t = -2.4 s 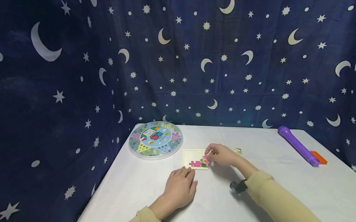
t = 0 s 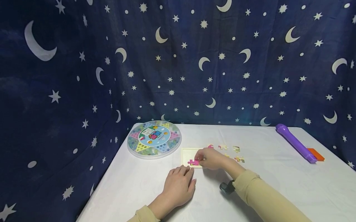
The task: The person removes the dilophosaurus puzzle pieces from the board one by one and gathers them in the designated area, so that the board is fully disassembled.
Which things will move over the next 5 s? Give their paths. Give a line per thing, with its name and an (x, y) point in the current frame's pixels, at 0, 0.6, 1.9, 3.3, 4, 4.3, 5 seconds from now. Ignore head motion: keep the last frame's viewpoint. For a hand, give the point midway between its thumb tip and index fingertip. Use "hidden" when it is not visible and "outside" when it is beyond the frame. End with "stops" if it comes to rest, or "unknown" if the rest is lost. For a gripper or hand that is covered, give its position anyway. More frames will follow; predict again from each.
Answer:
bright pink puzzle piece: (194, 162) (194, 162) (199, 158) (225, 166) stops
right hand: (199, 164) (200, 162) (203, 157) (228, 165) (229, 166) (230, 166) (221, 166)

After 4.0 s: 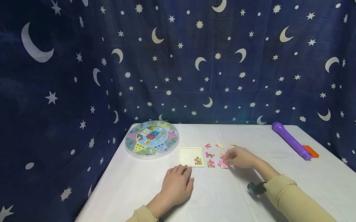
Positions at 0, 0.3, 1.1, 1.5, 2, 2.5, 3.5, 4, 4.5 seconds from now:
green and pink corner puzzle piece: (198, 161) (198, 161) (198, 161) (198, 161) (198, 161) (199, 160) (199, 160) (211, 157) (221, 160)
right hand: (226, 164) (227, 165) (218, 164) (208, 162) (203, 160) (200, 161) (200, 159) (210, 158) (219, 159)

